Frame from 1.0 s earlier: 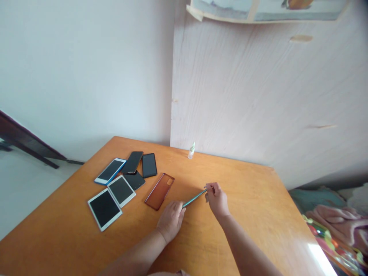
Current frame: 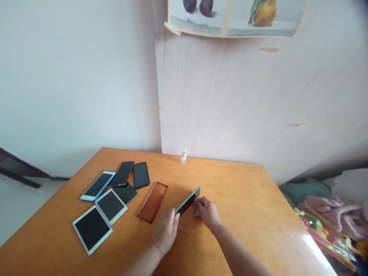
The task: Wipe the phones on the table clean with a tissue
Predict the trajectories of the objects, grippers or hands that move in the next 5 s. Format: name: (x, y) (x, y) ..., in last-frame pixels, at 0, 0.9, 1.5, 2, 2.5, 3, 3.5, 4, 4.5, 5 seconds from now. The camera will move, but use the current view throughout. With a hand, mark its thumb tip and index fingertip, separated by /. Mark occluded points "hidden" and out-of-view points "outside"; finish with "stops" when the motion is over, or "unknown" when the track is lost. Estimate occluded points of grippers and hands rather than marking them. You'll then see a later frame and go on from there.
small white tissue: (197, 208) (194, 202) (193, 202) (182, 211) (188, 201) (193, 188) (190, 189) (182, 202) (183, 212) (187, 205)
left hand: (178, 216)/(178, 218) (181, 218)/(175, 198) (182, 218)/(177, 202) (180, 219)/(177, 201) (182, 219)/(178, 201) (181, 220)/(175, 199) (181, 220)/(174, 198) (180, 219)/(176, 200) stops
right hand: (198, 202)/(197, 204) (197, 201)/(194, 200) (197, 210)/(190, 201) (187, 221)/(180, 211) (190, 211)/(186, 200) (192, 199)/(190, 190) (190, 196)/(188, 188) (185, 211)/(181, 201) (187, 224)/(182, 212) (190, 215)/(186, 204)

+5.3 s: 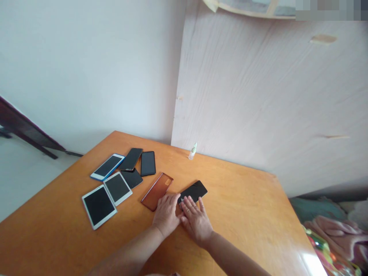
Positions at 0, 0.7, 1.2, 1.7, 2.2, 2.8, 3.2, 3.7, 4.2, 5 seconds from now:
turquoise smartphone: (192, 195) (191, 195) (191, 195) (192, 195) (192, 195) (192, 194) (191, 195) (203, 187) (209, 186) (202, 184)
small white tissue: (183, 202) (197, 183) (201, 187) (199, 192) (188, 199) (191, 197) (198, 202) (218, 205) stops
left hand: (180, 212)/(180, 196) (182, 211)/(180, 194) (181, 211)/(181, 196) (181, 209)/(182, 195) (180, 209)/(182, 195) (180, 210)/(181, 195) (179, 208)/(181, 195) (197, 199)/(194, 187) (204, 198)/(200, 191) (190, 185)/(191, 192)
right hand: (184, 215)/(182, 201) (195, 190)/(195, 182) (195, 199)/(198, 188) (192, 204)/(197, 194) (186, 212)/(187, 199) (190, 208)/(188, 198) (197, 215)/(195, 203) (215, 218)/(215, 205) unknown

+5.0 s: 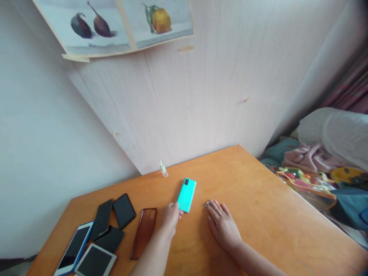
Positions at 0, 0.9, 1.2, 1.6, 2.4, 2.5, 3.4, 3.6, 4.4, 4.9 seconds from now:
small white tissue: (208, 204) (208, 204) (208, 192) (192, 201) (186, 212) (190, 206) (188, 192) (181, 204) (182, 207) (190, 188)
left hand: (176, 204)/(181, 210) (184, 217)/(178, 204) (184, 219)/(178, 204) (185, 219)/(179, 204) (187, 220)/(179, 205) (186, 219)/(180, 205) (188, 220)/(176, 202) (186, 219)/(176, 202) (186, 220)/(179, 204) (186, 219)/(181, 206)
right hand: (212, 218)/(206, 206) (212, 217)/(206, 207) (211, 194)/(206, 189) (197, 211)/(191, 202) (192, 218)/(187, 208) (194, 211)/(191, 201) (189, 203)/(186, 194) (184, 210)/(178, 202) (186, 208)/(181, 199) (192, 196)/(190, 186)

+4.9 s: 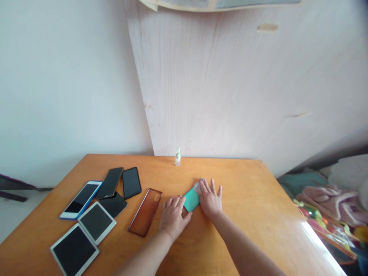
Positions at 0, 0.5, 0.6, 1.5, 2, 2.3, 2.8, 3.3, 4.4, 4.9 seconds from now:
small white tissue: (199, 185) (199, 184) (193, 190) (207, 180) (201, 179) (198, 181) (203, 182) (197, 193) (202, 184) (192, 183)
right hand: (199, 192)/(199, 183) (200, 190)/(201, 181) (194, 196)/(194, 186) (209, 184)/(206, 179) (196, 191)/(197, 182) (193, 192)/(193, 183) (198, 195)/(199, 185) (195, 208)/(194, 195) (198, 198)/(197, 188) (190, 194)/(190, 184)

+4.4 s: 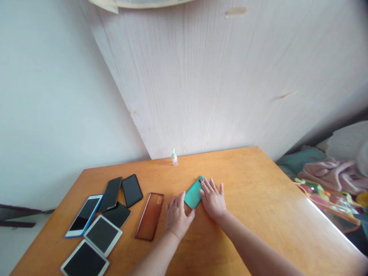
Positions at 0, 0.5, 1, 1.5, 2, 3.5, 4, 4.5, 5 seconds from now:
small white tissue: (202, 180) (192, 181) (194, 184) (196, 187) (210, 183) (194, 188) (202, 176) (198, 186) (191, 202)
right hand: (199, 194)/(198, 185) (191, 191)/(190, 182) (185, 203)/(182, 192) (196, 200)/(193, 189) (206, 197)/(205, 187) (195, 199)/(191, 191) (199, 186)/(198, 180) (198, 199)/(196, 189) (196, 213)/(192, 202)

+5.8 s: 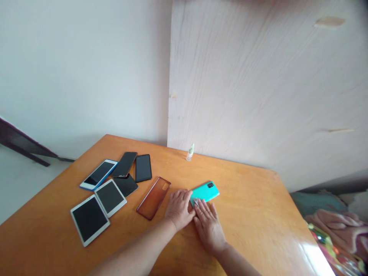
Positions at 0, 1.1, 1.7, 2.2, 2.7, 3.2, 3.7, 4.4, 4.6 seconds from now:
turquoise smartphone: (204, 194) (202, 194) (204, 194) (203, 188) (197, 187) (197, 200) stops
small white tissue: (196, 202) (212, 185) (222, 206) (226, 203) (226, 202) (227, 202) (218, 206) (207, 195) (199, 197)
left hand: (193, 209)/(194, 193) (193, 209)/(194, 196) (195, 208)/(193, 194) (195, 197)/(191, 197) (186, 187)/(188, 190) (185, 197)/(186, 196) (187, 216)/(185, 196) (187, 219)/(186, 200) (188, 219)/(186, 200)
right hand: (199, 215)/(196, 203) (210, 195)/(209, 186) (226, 207)/(224, 201) (231, 204)/(225, 199) (230, 203)/(224, 200) (230, 204)/(225, 202) (220, 208)/(218, 205) (207, 197)/(205, 197) (200, 201)/(198, 202)

